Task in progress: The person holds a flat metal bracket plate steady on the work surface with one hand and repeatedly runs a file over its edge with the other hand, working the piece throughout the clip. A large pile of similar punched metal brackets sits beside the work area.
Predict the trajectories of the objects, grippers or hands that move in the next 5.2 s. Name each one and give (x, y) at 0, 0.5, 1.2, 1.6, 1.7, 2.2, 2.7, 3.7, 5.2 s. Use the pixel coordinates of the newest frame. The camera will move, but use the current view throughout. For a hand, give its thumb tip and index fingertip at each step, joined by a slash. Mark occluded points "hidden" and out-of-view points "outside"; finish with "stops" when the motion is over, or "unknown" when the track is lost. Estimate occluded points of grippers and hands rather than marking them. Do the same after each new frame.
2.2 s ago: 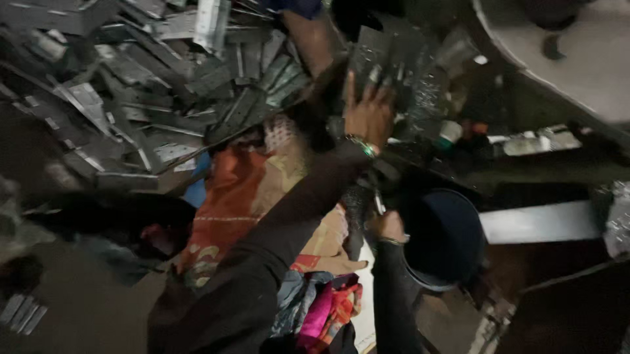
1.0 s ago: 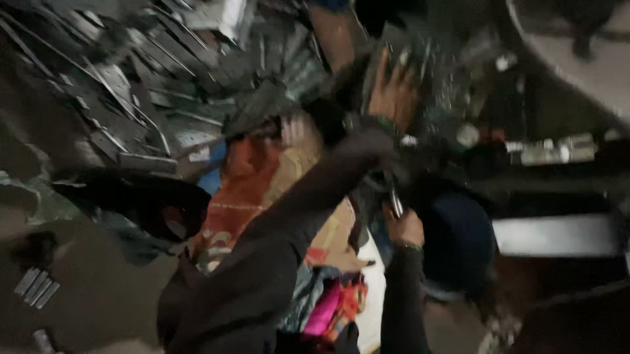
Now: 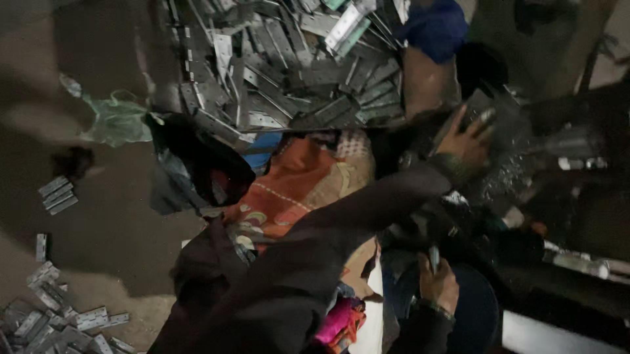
shiny metal lever handle: (434, 259) (429, 256) (431, 261) (420, 255) (417, 254) (413, 255) (413, 260) (419, 262) (420, 252)
punched metal hinge plate: hidden hidden hidden hidden (347, 59) (471, 181) (471, 154) (480, 139) (456, 200)
left hand: (478, 164)/(479, 152) (278, 85)/(273, 59) (282, 54)/(288, 43) (301, 68)/(308, 58) (343, 92)/(360, 80) (438, 175)/(458, 173) (457, 184)/(472, 160) (461, 167)/(474, 151) (444, 194)/(467, 192)
right hand: (422, 255)/(435, 262) (416, 254)/(428, 259) (418, 259)/(430, 262) (410, 255)/(420, 257) (408, 254)/(416, 255) (406, 259)/(416, 259) (404, 261)/(415, 268) (408, 265)/(418, 272) (413, 252)/(426, 254)

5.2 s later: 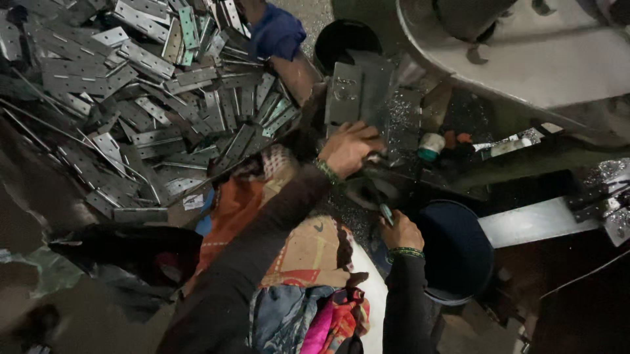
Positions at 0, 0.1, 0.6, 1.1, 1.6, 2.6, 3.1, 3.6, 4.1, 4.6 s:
punched metal hinge plate: (377, 156) (387, 139) (364, 114) (366, 111) (370, 100) (373, 85) (372, 86) (372, 84) hidden hidden
left hand: (366, 157)/(382, 145) (373, 143)/(380, 131) (366, 148)/(368, 130) (368, 144)/(369, 120) (371, 133)/(373, 115) (372, 119)/(373, 99) (369, 130)/(370, 110) (371, 118)/(373, 104) (271, 153)/(268, 141) (176, 133)/(173, 128)
right hand: (380, 217)/(392, 212) (378, 217)/(391, 216) (377, 216)/(390, 217) (372, 233)/(383, 235) (373, 227)/(385, 234) (378, 227)/(392, 233) (386, 226)/(396, 226) (382, 229)/(394, 229) (382, 217)/(395, 217) (383, 216)/(397, 215)

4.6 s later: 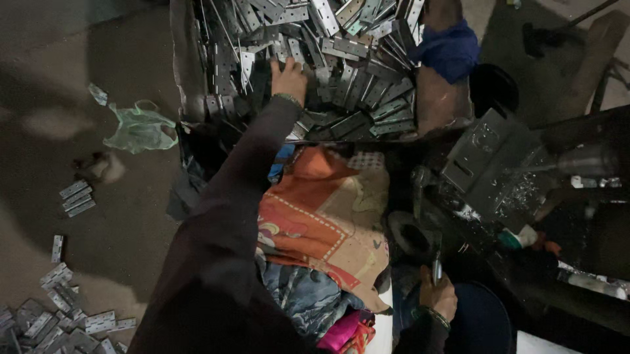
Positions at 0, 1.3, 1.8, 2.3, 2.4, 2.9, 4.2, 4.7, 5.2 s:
shiny metal lever handle: (436, 270) (425, 273) (427, 272) (426, 270) (426, 270) (426, 277) (433, 283) (437, 283) (429, 277)
punched metal hinge plate: (294, 51) (470, 193) (484, 191) (488, 184) (484, 183) (486, 168) (496, 161) (503, 159) (500, 156)
left hand: (299, 85)/(298, 79) (454, 222)/(484, 208) (474, 211)/(489, 209) (471, 222)/(491, 201) (467, 216)/(483, 194) (477, 200)/(484, 184) (478, 188)/(488, 173) (478, 187)/(492, 167) (479, 187)/(489, 167)
right hand: (424, 268)/(435, 274) (418, 274)/(428, 276) (418, 272)/(427, 278) (418, 273)/(427, 275) (419, 274)/(429, 274) (418, 273)/(427, 283) (422, 286)/(432, 289) (426, 281)/(436, 288) (418, 279)/(429, 286)

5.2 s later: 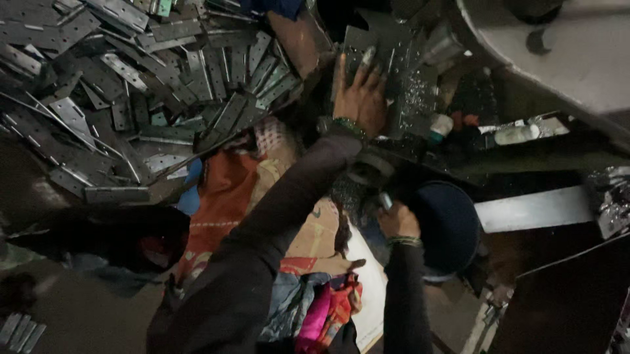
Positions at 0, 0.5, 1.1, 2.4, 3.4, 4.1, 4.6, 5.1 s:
shiny metal lever handle: (385, 201) (379, 205) (372, 207) (388, 198) (385, 195) (379, 203) (375, 202) (373, 202)
punched metal hinge plate: (384, 61) (382, 60) (379, 63) (383, 63) (381, 98) (378, 85) (381, 75) (381, 64)
left hand: (381, 101)/(381, 77) (376, 105)/(377, 79) (378, 103)/(377, 87) (386, 110)/(378, 80) (384, 128)/(390, 104) (376, 119)/(378, 96) (378, 109)/(378, 89) (382, 107)/(376, 89)
right hand: (377, 208)/(390, 208) (368, 205)/(382, 209) (367, 211)/(379, 213) (380, 203)/(390, 203) (378, 199)/(390, 197) (369, 206)/(386, 210) (368, 208)/(382, 213) (365, 208)/(378, 213)

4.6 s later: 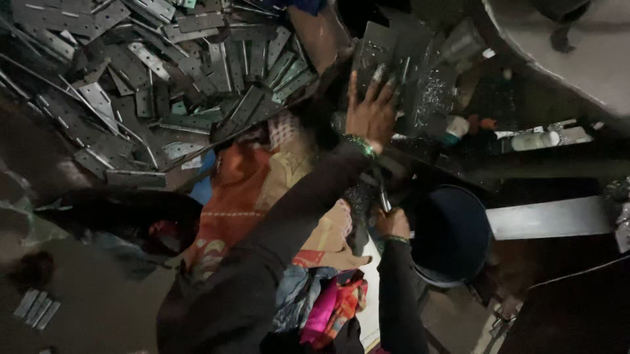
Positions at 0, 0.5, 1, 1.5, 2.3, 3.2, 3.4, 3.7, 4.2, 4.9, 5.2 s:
shiny metal lever handle: (385, 203) (383, 203) (383, 202) (409, 194) (402, 192) (396, 189) (395, 192) (394, 193) (394, 199) stops
punched metal hinge plate: (399, 75) (400, 64) (405, 53) (397, 39) hidden hidden hidden hidden hidden hidden hidden
punched metal hinge plate: hidden hidden hidden hidden (150, 96) (146, 92) (146, 96) (151, 101) (368, 78) (396, 86) (393, 84)
left hand: (394, 109)/(395, 89) (398, 107)/(394, 88) (401, 93)/(399, 75) (402, 86)/(404, 69) (193, 120)/(191, 106) (187, 120)/(182, 114) (184, 122)/(181, 106) (177, 126)/(179, 117) (386, 107)/(374, 84) (394, 116)/(399, 93) (394, 125)/(400, 97)
right hand: (377, 208)/(392, 214) (374, 209)/(387, 215) (376, 210)/(389, 216) (396, 195)/(411, 196) (391, 196)/(405, 194) (384, 194)/(399, 191) (384, 195)/(399, 192) (383, 198)/(395, 196) (386, 207)/(398, 198) (392, 200)/(404, 205) (392, 206)/(402, 207)

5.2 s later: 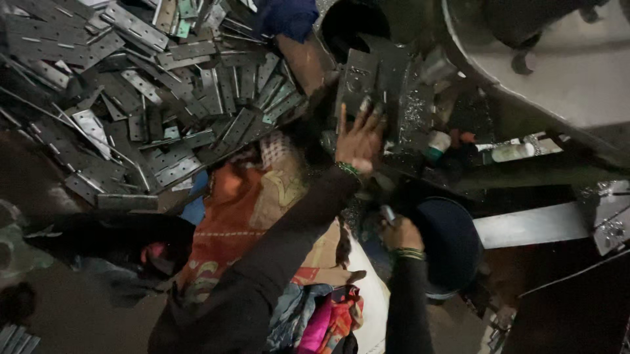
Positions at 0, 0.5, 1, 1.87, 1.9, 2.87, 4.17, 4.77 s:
shiny metal lever handle: (388, 214) (383, 218) (374, 216) (394, 214) (391, 215) (388, 217) (386, 214) (383, 209)
punched metal hinge plate: (377, 104) (379, 107) (379, 105) (383, 86) (383, 85) (383, 85) (382, 95) (377, 93)
left hand: (380, 142)/(384, 116) (377, 142)/(381, 116) (376, 141)/(378, 121) (385, 120)/(382, 102) (385, 120)/(382, 104) (383, 120)/(380, 104) (374, 122)/(384, 99) (383, 129)/(382, 118)
right hand: (383, 220)/(393, 221) (378, 221)/(388, 223) (365, 219)/(381, 225) (385, 220)/(397, 224) (383, 221)/(394, 224) (382, 222)/(393, 222) (381, 220)/(391, 216) (375, 213)/(386, 211)

